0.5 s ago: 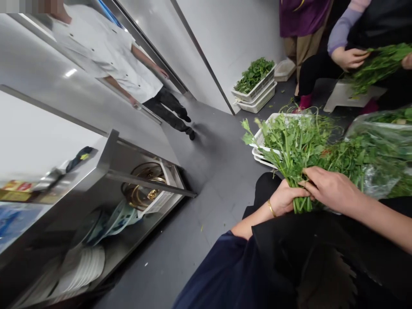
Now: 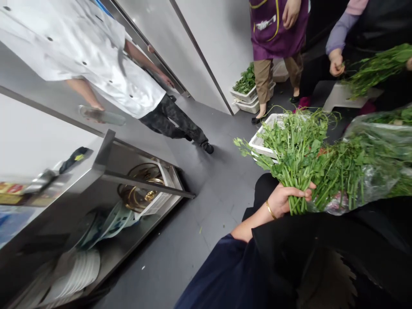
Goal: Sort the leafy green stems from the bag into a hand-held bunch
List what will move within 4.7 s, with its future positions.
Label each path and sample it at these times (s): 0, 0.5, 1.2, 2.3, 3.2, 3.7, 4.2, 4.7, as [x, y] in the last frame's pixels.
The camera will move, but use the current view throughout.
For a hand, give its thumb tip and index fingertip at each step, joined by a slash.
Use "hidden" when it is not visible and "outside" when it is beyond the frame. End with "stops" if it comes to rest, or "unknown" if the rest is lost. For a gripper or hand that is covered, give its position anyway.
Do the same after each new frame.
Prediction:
bunch of leafy green stems: [295, 159] [307, 155] [308, 156] [285, 153] [295, 140] [310, 142] [308, 148] [312, 157]
left hand: [305, 197]/[314, 189] [318, 199]/[321, 195] [314, 202]/[324, 194] [295, 183]/[300, 182] [307, 174]/[305, 173] [321, 180]/[317, 179] [321, 184]/[317, 185] [322, 191]/[318, 187]

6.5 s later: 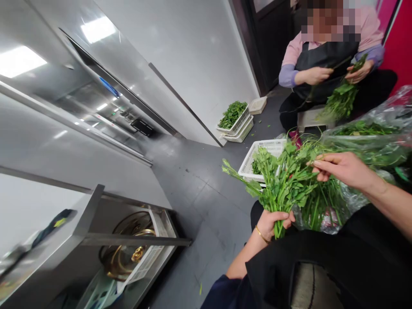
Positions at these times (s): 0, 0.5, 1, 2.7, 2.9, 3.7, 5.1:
bunch of leafy green stems: [283, 182] [289, 184] [296, 192] [278, 179] [278, 179] [271, 178] [275, 181]
left hand: [288, 215]/[293, 220] [297, 223]/[294, 227] [293, 230]/[292, 233] [277, 220]/[280, 220] [278, 215]/[281, 219] [279, 213]/[288, 217] [282, 217]/[291, 221]
right hand: [312, 164]/[315, 172] [361, 147]/[359, 150] [315, 163]/[312, 166] unknown

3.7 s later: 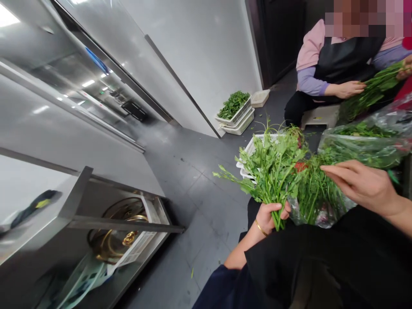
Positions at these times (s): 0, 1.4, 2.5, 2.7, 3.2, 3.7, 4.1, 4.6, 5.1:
bunch of leafy green stems: [274, 172] [278, 175] [282, 175] [283, 174] [291, 179] [289, 178] [289, 183] stops
left hand: [280, 206]/[288, 210] [283, 210]/[291, 215] [283, 209]/[289, 217] [283, 210]/[287, 217] [285, 214]/[289, 222] [288, 215]/[297, 223] [285, 220]/[295, 224] [279, 220]/[289, 226] [277, 217]/[288, 225]
right hand: [333, 176]/[325, 168] [305, 172]/[304, 173] unknown

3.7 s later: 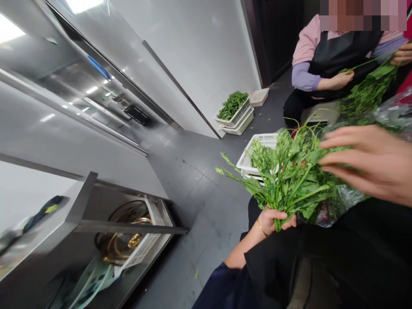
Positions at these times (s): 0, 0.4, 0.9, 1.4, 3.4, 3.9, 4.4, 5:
bunch of leafy green stems: [286, 179] [286, 184] [285, 184] [285, 184] [279, 182] stops
left hand: [285, 216]/[295, 224] [282, 221]/[292, 225] [277, 220]/[287, 227] [275, 218]/[286, 226] [276, 217]/[283, 220] [277, 216]/[286, 217] [278, 218]/[285, 217] [283, 215]/[288, 218]
right hand: [324, 169]/[320, 164] [310, 162]/[308, 160] [305, 164]/[306, 162] [315, 166]/[308, 165] [329, 170]/[320, 168] [348, 175]/[327, 161] [302, 164]/[308, 165] [311, 169]/[320, 172]

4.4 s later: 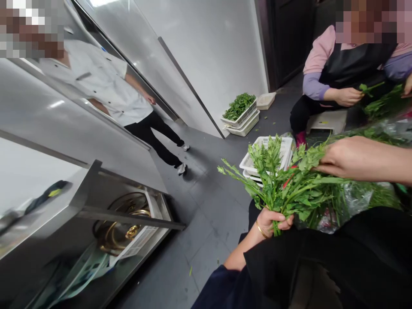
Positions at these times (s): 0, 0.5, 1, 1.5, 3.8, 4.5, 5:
bunch of leafy green stems: [283, 184] [286, 183] [288, 189] [290, 182] [278, 170] [280, 175] [280, 178]
left hand: [282, 219]/[289, 218] [287, 216]/[292, 220] [287, 220]/[292, 226] [284, 217]/[289, 218] [276, 203]/[274, 207] [277, 206]/[276, 214] [275, 213]/[276, 217]
right hand: [310, 166]/[316, 168] [319, 172]/[328, 176] [322, 193]/[332, 199] [338, 144]/[335, 153] [328, 158]/[323, 151] [344, 123]/[344, 124] [309, 147]/[311, 144]

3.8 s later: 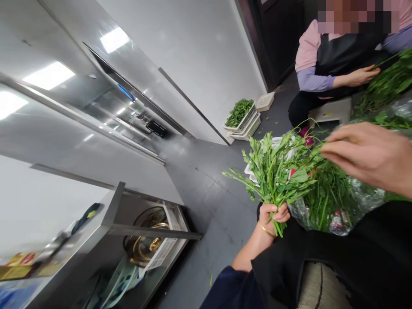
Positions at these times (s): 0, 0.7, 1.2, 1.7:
left hand: [278, 207]/[278, 212] [279, 211]/[280, 219] [278, 218]/[280, 221] [282, 209]/[282, 214]
right hand: [319, 158]/[313, 152] [324, 124]/[326, 124] [299, 150]/[303, 144] [317, 165]/[311, 154]

